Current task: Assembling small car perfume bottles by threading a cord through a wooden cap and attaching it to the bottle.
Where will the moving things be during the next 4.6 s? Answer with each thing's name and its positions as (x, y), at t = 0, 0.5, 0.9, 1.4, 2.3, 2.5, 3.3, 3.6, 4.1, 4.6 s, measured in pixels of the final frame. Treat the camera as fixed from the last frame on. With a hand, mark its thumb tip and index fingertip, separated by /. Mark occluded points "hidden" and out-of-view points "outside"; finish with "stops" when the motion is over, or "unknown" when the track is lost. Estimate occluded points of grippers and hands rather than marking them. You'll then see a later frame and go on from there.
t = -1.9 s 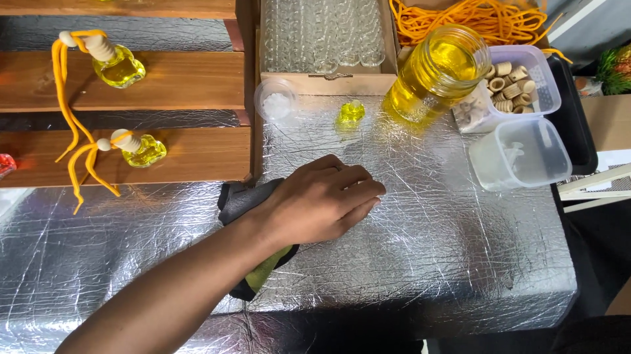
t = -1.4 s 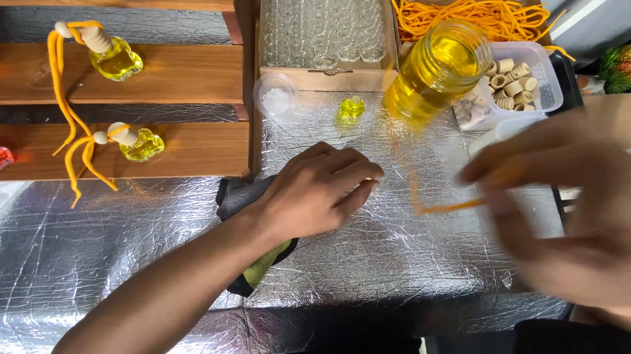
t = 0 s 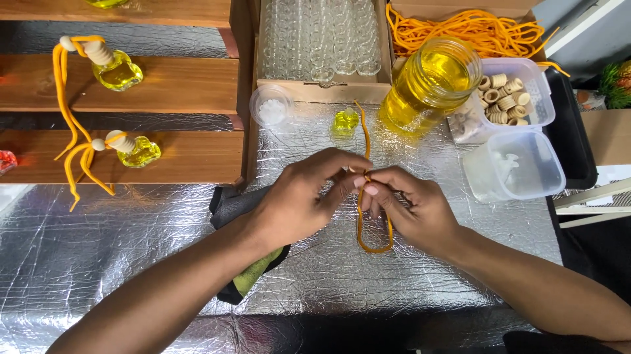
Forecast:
orange cord: (363, 236) (359, 231) (359, 231) (356, 217) (365, 207) (365, 206) (366, 210) (367, 211) (372, 209) (373, 210)
ribbed wooden cap: (363, 176) (352, 164) (357, 174) (353, 163) (361, 176) (360, 174) (362, 178) stops
left hand: (358, 183)/(367, 164) (347, 176)/(366, 158) (355, 184)/(373, 171) (350, 173)/(364, 156) (359, 186)/(364, 171) (357, 183)/(364, 167) (363, 193)/(359, 180) (366, 190)/(358, 186) (362, 192)/(360, 181) (362, 191)/(361, 179)
right hand: (368, 195)/(361, 184) (368, 194)/(371, 185) (366, 194)/(368, 185) (368, 190)/(368, 164) (373, 185)/(373, 174) (373, 187)/(374, 175) (373, 188)/(379, 176) (372, 194)/(375, 182) (371, 184)/(368, 183) (373, 182)/(370, 180)

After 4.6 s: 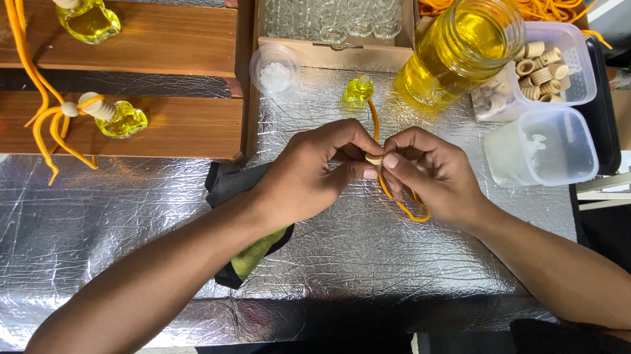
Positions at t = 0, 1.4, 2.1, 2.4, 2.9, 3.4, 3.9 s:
orange cord: (386, 194) (390, 196) (392, 203) (389, 205) (389, 202) (390, 202) (395, 206)
ribbed wooden cap: (374, 158) (375, 160) (381, 162) (381, 162) (383, 165) (381, 163) (382, 177)
left hand: (379, 172)/(379, 159) (383, 176)/(379, 164) (389, 179)/(386, 164) (389, 182)/(384, 164) (389, 183)/(388, 166) (389, 180)/(387, 166) (392, 196)/(382, 178)

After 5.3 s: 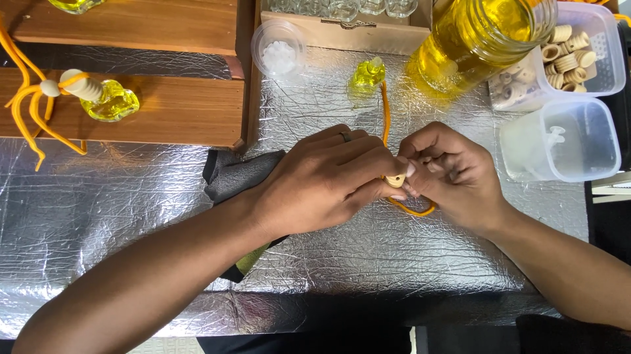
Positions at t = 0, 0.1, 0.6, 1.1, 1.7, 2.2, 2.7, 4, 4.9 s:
orange cord: (399, 206) (399, 206) (398, 207) (389, 203) (391, 207) (385, 200) (384, 199) (381, 204) (378, 206)
ribbed wooden cap: (395, 180) (396, 180) (395, 179) (397, 163) (400, 181) (386, 150) (384, 134) (405, 149) (393, 162)
left hand: (397, 183)/(400, 175) (397, 183)/(399, 174) (400, 184)/(399, 174) (401, 181)/(415, 153) (396, 181)/(410, 165) (392, 160)/(400, 136) (385, 150)/(382, 124) (387, 168)/(393, 164) (380, 165)/(381, 169)
right hand: (407, 170)/(403, 163) (407, 169)/(401, 163) (406, 168)/(401, 160) (416, 161)/(409, 153) (413, 163)/(404, 160) (420, 155)/(404, 141) (387, 168)/(402, 131) (404, 150)/(420, 143) (393, 175)/(412, 164)

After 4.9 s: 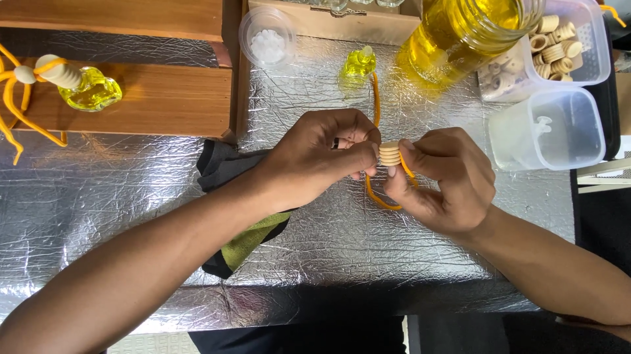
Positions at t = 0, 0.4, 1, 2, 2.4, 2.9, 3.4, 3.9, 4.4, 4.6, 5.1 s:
orange cord: (375, 198) (403, 173) (372, 198) (379, 180) (410, 125) (408, 150) (401, 128) (378, 110) (395, 140) (390, 140) (397, 136)
ribbed wooden cap: (389, 153) (388, 167) (401, 158) (395, 134) (435, 109) (393, 149) (415, 129) (380, 172) (382, 135) (379, 135) (382, 120)
left hand: (376, 156)/(378, 160) (379, 173)/(368, 169) (390, 153)/(393, 148) (384, 137)/(385, 131) (373, 167)/(375, 165) (392, 153)/(389, 144) (389, 149)/(370, 156) (392, 162)/(413, 129) (393, 158)/(402, 126) (390, 157)/(397, 125) (387, 141)/(394, 119)
right hand: (389, 166)/(408, 155) (376, 178)/(407, 154) (386, 166)/(417, 148) (390, 146)/(401, 119) (433, 116)/(444, 98) (389, 156)/(400, 133) (406, 140)/(421, 119) (380, 178)/(390, 154) (406, 164)/(414, 114) (396, 170)/(377, 113) (371, 184)/(366, 158)

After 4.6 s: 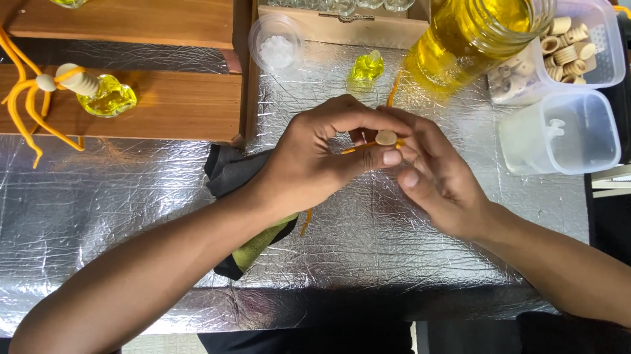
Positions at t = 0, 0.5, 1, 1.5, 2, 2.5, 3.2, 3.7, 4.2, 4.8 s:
orange cord: (396, 144) (404, 140) (422, 162) (398, 137) (389, 133) (418, 162) (400, 137) (388, 196) (404, 178) (409, 176)
ribbed wooden cap: (385, 139) (389, 124) (403, 163) (379, 109) (365, 88) (395, 138) (375, 101) (402, 157) (398, 149) (403, 156)
left hand: (396, 160)/(403, 129) (394, 144)/(401, 122) (404, 179)/(411, 151) (378, 119)/(392, 91) (364, 98)/(363, 80) (397, 146)/(400, 132) (377, 114)/(376, 101) (405, 172)/(406, 152) (403, 160)/(403, 143) (400, 159)/(399, 151)
right hand: (402, 174)/(383, 116) (378, 187)/(372, 161) (376, 201)/(380, 153) (393, 178)/(376, 192) (390, 190)/(373, 200) (378, 202)/(363, 194) (383, 198)/(363, 188) (389, 185)/(378, 171) (380, 198)/(379, 184) (376, 206)/(373, 198)

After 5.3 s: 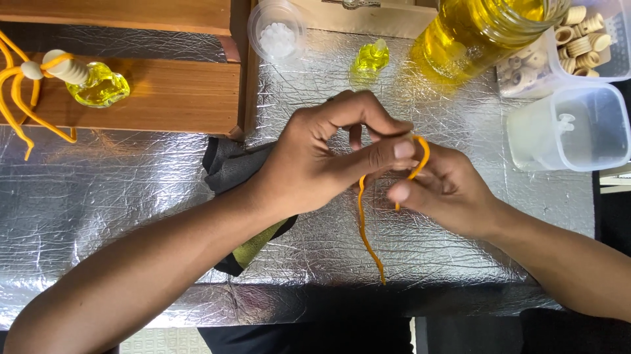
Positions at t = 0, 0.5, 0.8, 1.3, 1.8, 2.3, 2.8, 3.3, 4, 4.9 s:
orange cord: (422, 162) (396, 135) (374, 132) (369, 123) (359, 112) (367, 113) (351, 128) (361, 113) (376, 128) (374, 122)
ribbed wooden cap: (406, 144) (381, 91) (356, 68) (345, 56) (324, 32) (345, 42) (358, 59) (331, 29) (363, 64) (399, 137)
left hand: (404, 153)/(399, 145) (379, 105)/(379, 89) (353, 73)/(353, 45) (344, 62)/(341, 37) (322, 37)/(317, 14) (342, 54)/(341, 16) (356, 73)/(353, 39) (329, 45)/(324, 6) (358, 71)/(362, 43) (338, 110)/(381, 103)
right hand: (394, 192)/(389, 184) (393, 195)/(391, 219) (377, 206)/(357, 225) (373, 195)/(359, 213) (374, 200)/(363, 225) (373, 202)/(361, 224) (371, 203)/(360, 226) (374, 203)/(373, 229) (380, 192)/(350, 184) (398, 151)/(410, 124)

